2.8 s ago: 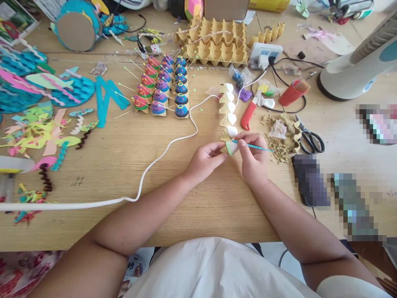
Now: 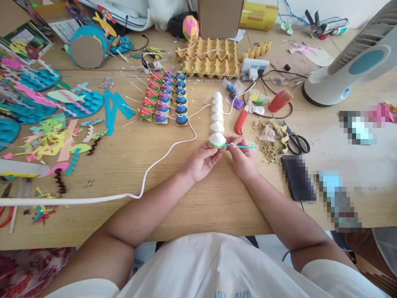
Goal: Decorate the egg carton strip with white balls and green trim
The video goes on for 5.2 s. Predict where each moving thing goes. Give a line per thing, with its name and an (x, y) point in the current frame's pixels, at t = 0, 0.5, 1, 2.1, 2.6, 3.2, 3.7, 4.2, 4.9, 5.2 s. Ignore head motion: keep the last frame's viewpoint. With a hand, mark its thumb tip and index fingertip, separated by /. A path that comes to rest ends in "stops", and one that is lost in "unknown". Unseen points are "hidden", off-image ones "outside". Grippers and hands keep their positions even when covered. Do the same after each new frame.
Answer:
left hand: (218, 149)/(216, 141) (221, 150)/(218, 143) (220, 150)/(217, 145) (220, 150)/(218, 145) (220, 150)/(217, 146) (220, 151)/(218, 146) (221, 150)/(218, 145) (221, 151)/(219, 146) stops

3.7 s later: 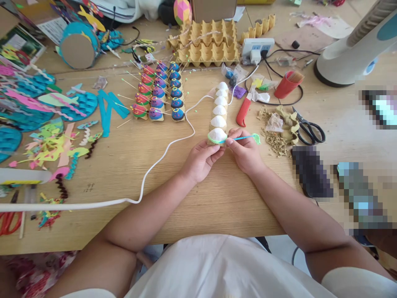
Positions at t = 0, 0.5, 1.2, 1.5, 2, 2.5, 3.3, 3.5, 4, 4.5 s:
thin teal sculpting tool: (237, 139) (239, 140) (239, 143) (240, 143) (241, 146) (239, 148) (243, 141) (244, 141) (242, 142) (239, 144)
left hand: (221, 145)/(218, 140) (221, 146)/(219, 140) (220, 143)/(222, 140) (221, 144)/(222, 142) (222, 144)/(223, 142) (223, 145)/(223, 142) (220, 141)/(222, 140) (220, 140)/(221, 140) (219, 139)/(222, 139) (218, 138)/(221, 139)
right hand: (225, 139)/(231, 142) (230, 139)/(234, 143) (226, 141)/(234, 147) (226, 141)/(234, 146) (227, 142)/(233, 147) (226, 143)/(232, 148) (232, 139)/(238, 142) (233, 137)/(239, 141) (227, 143)/(235, 145) (226, 143)/(232, 146)

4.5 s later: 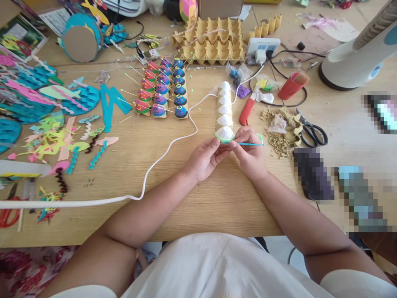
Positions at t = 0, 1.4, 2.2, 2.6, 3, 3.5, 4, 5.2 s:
left hand: (221, 137)/(225, 138) (220, 136)/(223, 139) (220, 138)/(223, 144) (218, 137)/(221, 149) (218, 137)/(220, 149) (218, 138)/(219, 151) stops

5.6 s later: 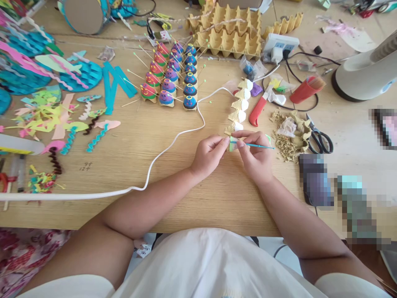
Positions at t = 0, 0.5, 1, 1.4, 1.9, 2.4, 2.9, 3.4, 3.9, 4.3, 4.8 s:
egg carton strip with white balls and green trim: (239, 113) (239, 114) (240, 114) (240, 114) (240, 114) (237, 109) (236, 108) (237, 105) (235, 108) (236, 109) (238, 110)
thin teal sculpting tool: (252, 145) (252, 145) (252, 144) (252, 145) (253, 145) (259, 141) (257, 144) (256, 137) (252, 136) stops
left hand: (230, 136)/(225, 153) (230, 136)/(225, 152) (231, 137)/(226, 153) (231, 137)/(225, 153) (231, 137)/(226, 153) (224, 124)/(226, 134) (228, 129)/(228, 131) (227, 135)/(226, 132) (215, 127)/(228, 131) (216, 129)/(230, 133) (217, 128)/(231, 132)
right hand: (237, 142)/(242, 145) (237, 142)/(242, 146) (238, 141)/(244, 144) (238, 142)/(243, 145) (238, 141)/(243, 144) (247, 137)/(251, 140) (241, 142)/(245, 144) (251, 133)/(252, 137) (249, 132)/(248, 138) stops

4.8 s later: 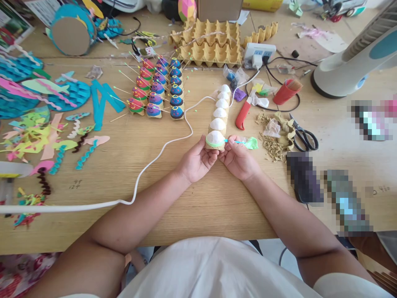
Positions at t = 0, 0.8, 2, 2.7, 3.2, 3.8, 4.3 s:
thin teal sculpting tool: (235, 142) (243, 140) (233, 150) (238, 147) stops
left hand: (204, 135)/(217, 137) (206, 131)/(213, 139) (213, 138)/(217, 137) (216, 141)/(217, 138) (212, 140)/(214, 136) (217, 141)/(217, 138) (214, 136)/(215, 140)
right hand: (229, 138)/(231, 143) (239, 131)/(243, 140) (225, 144)/(230, 150) (233, 140)/(238, 145) (253, 125)/(237, 143) (229, 136)/(232, 146) (227, 138)/(231, 146)

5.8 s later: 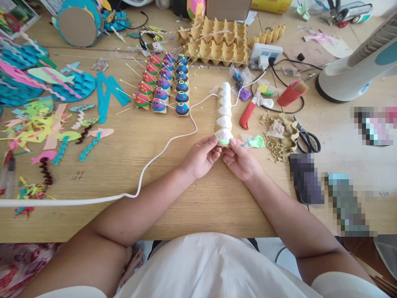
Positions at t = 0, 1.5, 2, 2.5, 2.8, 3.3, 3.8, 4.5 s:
left hand: (221, 134)/(219, 139) (214, 135)/(217, 140) (217, 135)/(219, 140) (215, 133)/(219, 136) (222, 134)/(221, 138) (226, 139)/(222, 140) stops

